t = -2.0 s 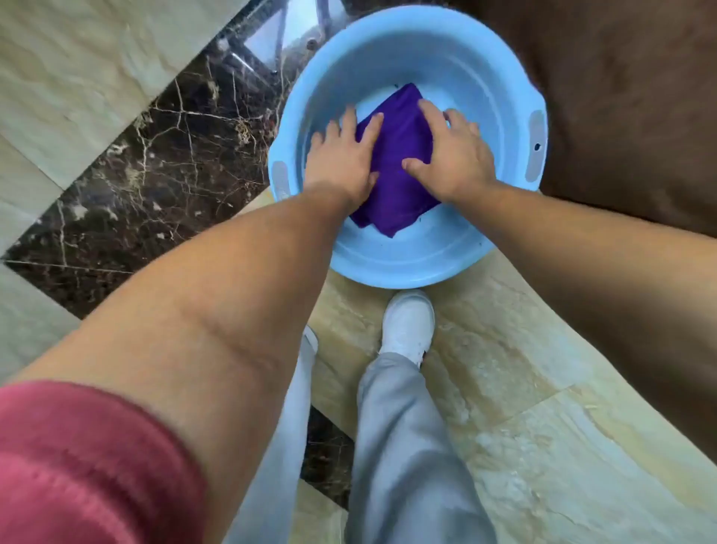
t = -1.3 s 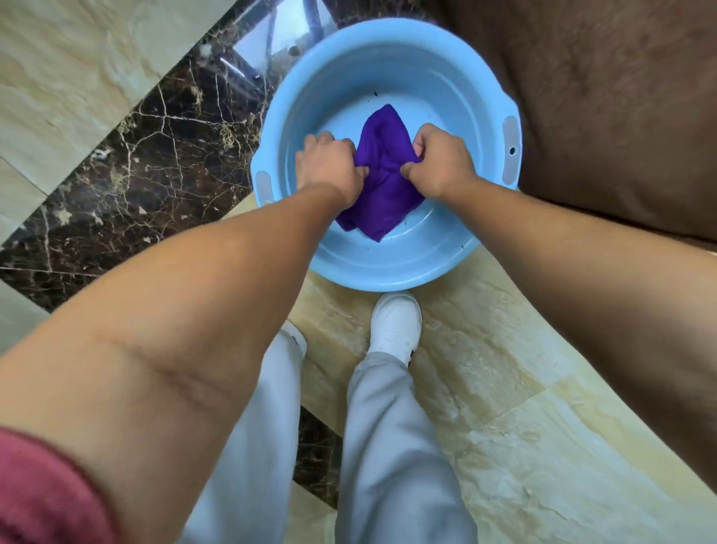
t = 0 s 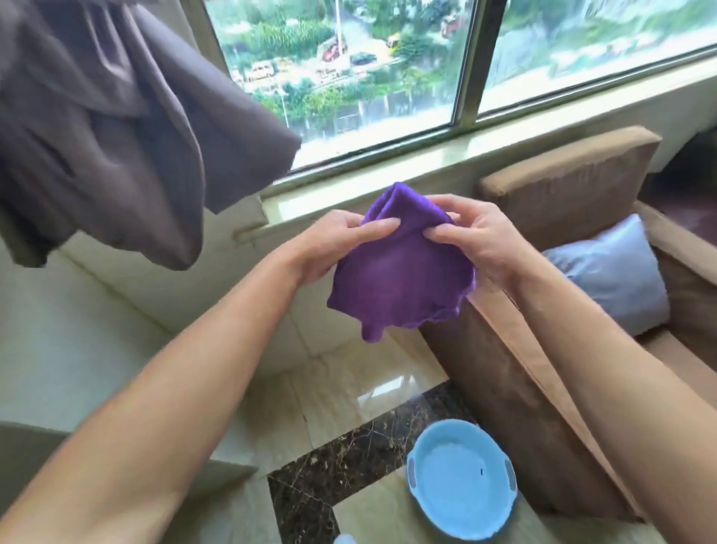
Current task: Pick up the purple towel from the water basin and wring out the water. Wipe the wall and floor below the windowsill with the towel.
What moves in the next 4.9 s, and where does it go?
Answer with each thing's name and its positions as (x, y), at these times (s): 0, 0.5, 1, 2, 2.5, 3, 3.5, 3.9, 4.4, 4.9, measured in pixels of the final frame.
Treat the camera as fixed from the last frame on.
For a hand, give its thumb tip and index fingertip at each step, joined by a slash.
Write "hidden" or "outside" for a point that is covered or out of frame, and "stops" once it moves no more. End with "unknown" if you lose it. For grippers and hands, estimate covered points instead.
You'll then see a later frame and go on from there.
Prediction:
purple towel: (401, 264) (370, 271) (364, 269) (412, 323) (404, 325) (401, 330) (372, 344) (400, 331) (349, 355) (371, 345)
left hand: (393, 225)/(394, 243) (381, 246)/(386, 248) (378, 274)/(376, 262) (367, 356)/(357, 344) (364, 376)/(357, 362) (355, 375)/(345, 356) (350, 377)/(330, 361) (343, 384)/(322, 367) (331, 395)/(311, 377) (330, 395)/(309, 377)
right hand: (428, 237)/(413, 211) (409, 242)/(377, 253) (371, 243)/(357, 257) (414, 312)/(413, 313) (390, 321)/(403, 314) (386, 329)/(401, 321) (362, 355)/(365, 341) (386, 329)/(403, 322) (342, 368)/(341, 353) (356, 349)/(366, 337)

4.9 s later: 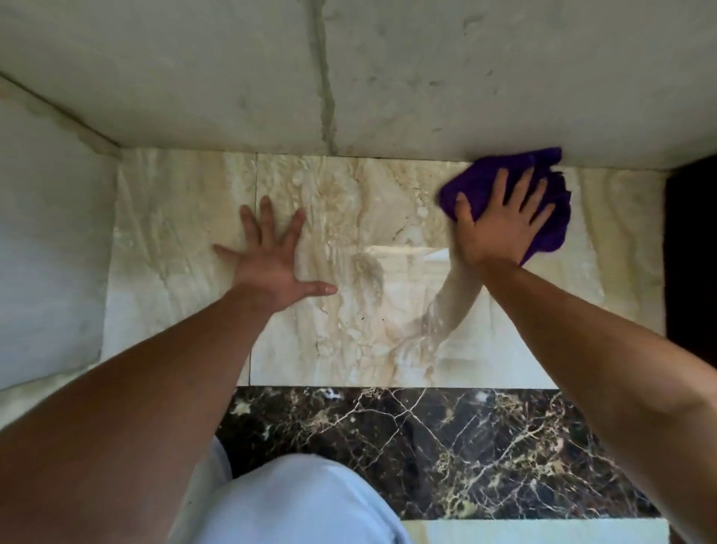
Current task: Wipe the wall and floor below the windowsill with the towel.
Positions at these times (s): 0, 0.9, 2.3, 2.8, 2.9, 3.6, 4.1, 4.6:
purple towel: (510, 203) (293, 186) (240, 182) (141, 209) (149, 235) (141, 206) (131, 250) (132, 236)
left hand: (337, 288)/(297, 209) (295, 302)/(243, 238) (247, 342)/(194, 272) (215, 378)/(161, 309) (219, 389)/(167, 317) (142, 470)/(106, 384) (137, 476)/(97, 407) (109, 484)/(68, 426)
right hand: (463, 193)/(505, 173) (259, 213)/(262, 173) (211, 216)/(214, 179) (116, 256)/(109, 222) (126, 278)/(113, 244) (111, 246)/(111, 185) (99, 296)/(103, 242) (103, 281)/(112, 222)

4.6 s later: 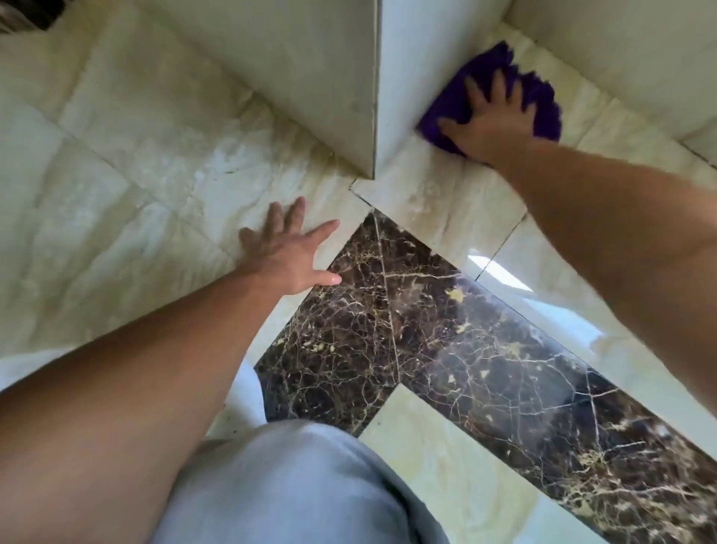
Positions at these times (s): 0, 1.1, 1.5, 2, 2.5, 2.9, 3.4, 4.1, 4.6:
purple towel: (493, 103) (352, 206) (298, 166) (249, 132) (180, 79) (115, 31) (87, 11) (32, 61) outside
left hand: (339, 278)/(336, 215) (245, 280)/(195, 209) (225, 254)/(173, 185) (183, 222)/(112, 168) (114, 187)/(55, 139) (120, 190)/(52, 128) (114, 195)/(55, 126) (40, 200)/outside (32, 195)/outside
right hand: (444, 124)/(476, 83) (313, 231)/(322, 189) (259, 191)/(267, 149) (219, 166)/(218, 124) (154, 108)/(155, 65) (84, 59)/(88, 12) (64, 47)/(68, 1) (17, 102)/outside outside

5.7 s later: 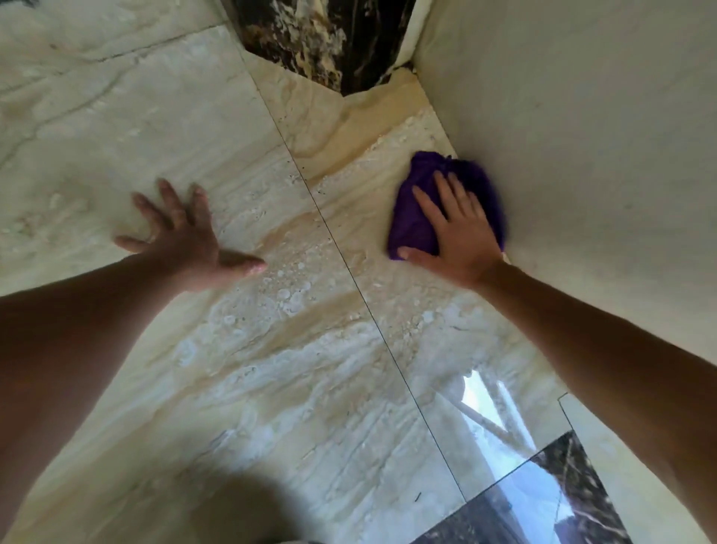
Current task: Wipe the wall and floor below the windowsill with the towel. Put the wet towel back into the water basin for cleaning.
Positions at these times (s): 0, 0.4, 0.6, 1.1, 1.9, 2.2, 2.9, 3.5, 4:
purple towel: (446, 209) (498, 297) (498, 369) hidden hidden hidden hidden hidden outside
left hand: (267, 267)/(197, 191) (257, 249)/(205, 229) (403, 278)/(337, 304) unknown
right hand: (403, 250)/(419, 191) (463, 329)/(476, 280) (495, 322)/(500, 325) unknown

